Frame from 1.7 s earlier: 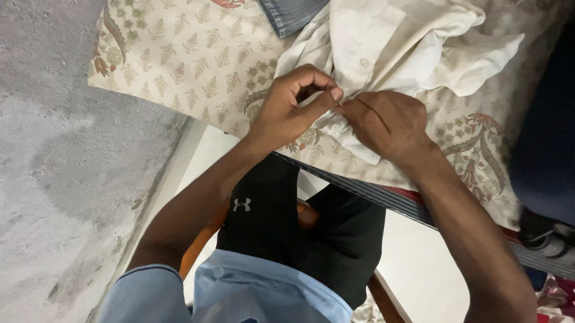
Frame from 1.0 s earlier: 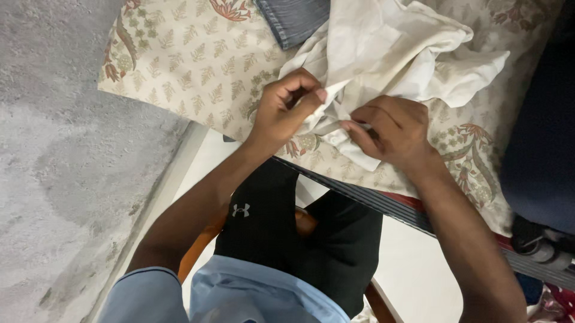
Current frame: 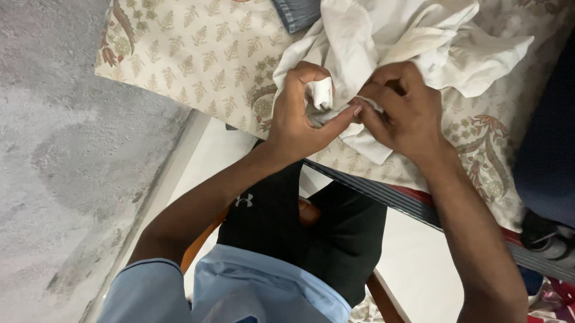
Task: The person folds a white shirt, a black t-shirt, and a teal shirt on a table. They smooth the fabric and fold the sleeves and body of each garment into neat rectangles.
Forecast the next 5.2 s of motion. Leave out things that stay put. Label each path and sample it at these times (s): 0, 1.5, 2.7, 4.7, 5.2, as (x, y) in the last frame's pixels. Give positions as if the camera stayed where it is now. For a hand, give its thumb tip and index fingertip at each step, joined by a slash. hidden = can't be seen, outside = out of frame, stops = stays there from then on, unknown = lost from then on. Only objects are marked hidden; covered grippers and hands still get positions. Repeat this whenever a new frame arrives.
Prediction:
white button-up shirt: (386, 49) (389, 53) (383, 61) (373, 20) (406, 30)
left hand: (355, 107)/(324, 74) (346, 94)/(345, 90) (318, 95)/(338, 69) (303, 33)/outside outside
right hand: (359, 103)/(363, 94) (358, 96)/(361, 87) (408, 70)/(413, 83) (523, 30)/(525, 2) (448, 65)/(472, 26)

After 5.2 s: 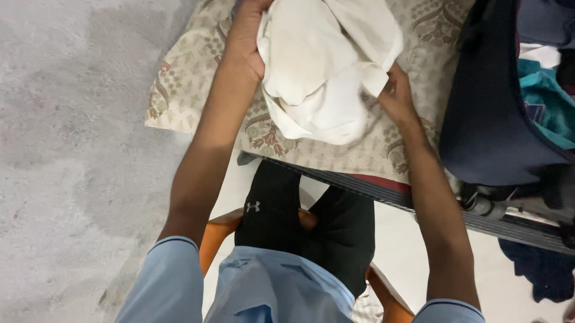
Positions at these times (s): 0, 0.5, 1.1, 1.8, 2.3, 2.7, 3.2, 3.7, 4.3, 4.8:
white button-up shirt: (323, 63) (336, 86) (359, 59) (344, 58) (341, 92) (378, 58) (304, 103) (300, 90) (298, 82) (302, 83)
left hand: outside (279, 43)/(252, 22) (311, 94)/(322, 76) (294, 18)/(311, 19) (293, 35)/(324, 47) unknown
right hand: (366, 81)/(372, 56) (395, 64)/(382, 50) (447, 52)/(426, 39) (415, 79)/(399, 77) (361, 107)/(374, 86) (483, 70)/(487, 53) (381, 122)/(386, 117) (310, 158)/(306, 123) (369, 106)/(367, 96) (400, 55)/(370, 67)

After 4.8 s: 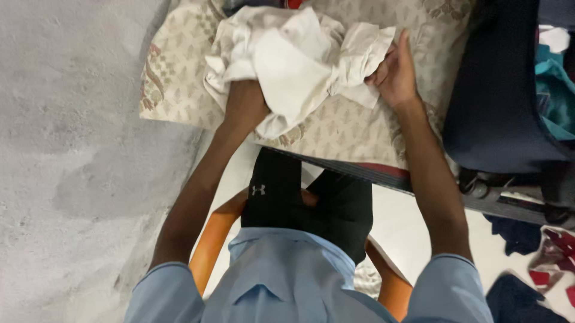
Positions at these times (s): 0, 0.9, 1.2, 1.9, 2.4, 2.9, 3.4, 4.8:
white button-up shirt: (296, 67) (287, 61) (283, 58) (277, 64) (275, 66) (271, 62) (272, 59) (273, 65)
left hand: (295, 103)/(292, 93) (399, 33)/(390, 20) (385, 28)/(382, 24) (378, 31)/(376, 33) (377, 39)/(373, 38) (373, 48)/(372, 40) (369, 43)/(369, 36) (365, 46)/(368, 36)
right hand: (399, 36)/(368, 48) (390, 37)/(387, 41) (389, 29)/(388, 36) (388, 30)/(387, 32) (388, 36)/(389, 37) (386, 36)/(386, 38) (381, 39)/(380, 42) (379, 41)/(379, 42)

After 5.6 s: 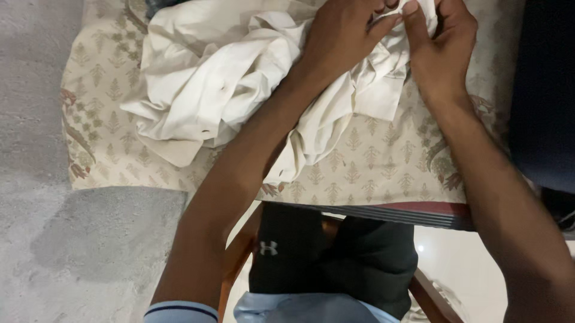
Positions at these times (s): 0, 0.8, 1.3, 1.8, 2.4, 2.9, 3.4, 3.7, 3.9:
white button-up shirt: (244, 81) (241, 81) (243, 80) (245, 79) (236, 78) (236, 76) (236, 79) stops
left hand: (399, 19)/(386, 6) (391, 16)/(389, 3) (388, 17)/(387, 1) (387, 11)/(382, 4) (385, 21)/(377, 11) (385, 17)/(377, 8) (383, 25)/(378, 13) (377, 21)/(373, 11) (375, 18)/(370, 9)
right hand: (410, 2)/(410, 5) (409, 3)/(408, 5) (407, 1)/(404, 4) (401, 8)/(406, 5) (401, 4)/outside (401, 9)/outside (401, 15)/(400, 2) (398, 10)/(397, 10) (398, 13)/(396, 8)

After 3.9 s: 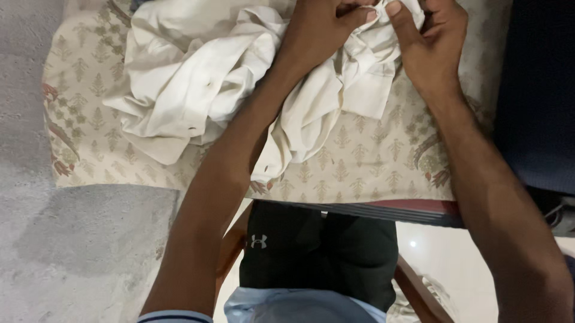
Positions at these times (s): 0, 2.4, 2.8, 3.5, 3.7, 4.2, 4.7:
left hand: (372, 14)/(367, 4) (392, 9)/outside (387, 5)/outside unknown
right hand: (394, 9)/(392, 4) outside outside outside/(410, 2) outside/(409, 2) outside/(407, 3) outside/(405, 6)

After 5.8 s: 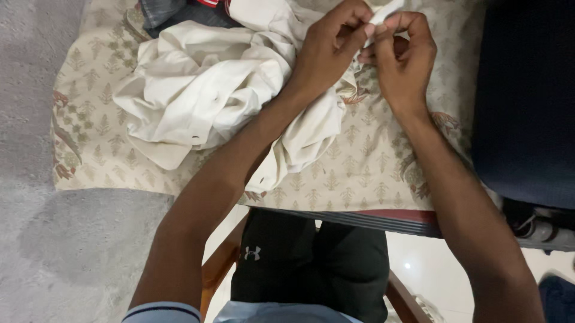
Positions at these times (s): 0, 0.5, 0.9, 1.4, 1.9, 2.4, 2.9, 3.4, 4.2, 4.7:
left hand: (370, 30)/(368, 21) (370, 32)/(371, 26) (371, 34)/(373, 24) (368, 31)/(375, 16) (368, 33)/(372, 20) (370, 40)/(370, 29) (368, 43)/(366, 33) (370, 39)/(370, 28) (372, 40)/(371, 27) (369, 38)/(365, 30)
right hand: (381, 27)/(386, 26) (380, 32)/(381, 29) (385, 28)/(384, 25) (373, 34)/(383, 27) (385, 25)/(382, 29) (385, 30)/(380, 33) (378, 35)/(378, 37) (386, 34)/(381, 34) (387, 32)/(386, 29) (385, 33)/(383, 34)

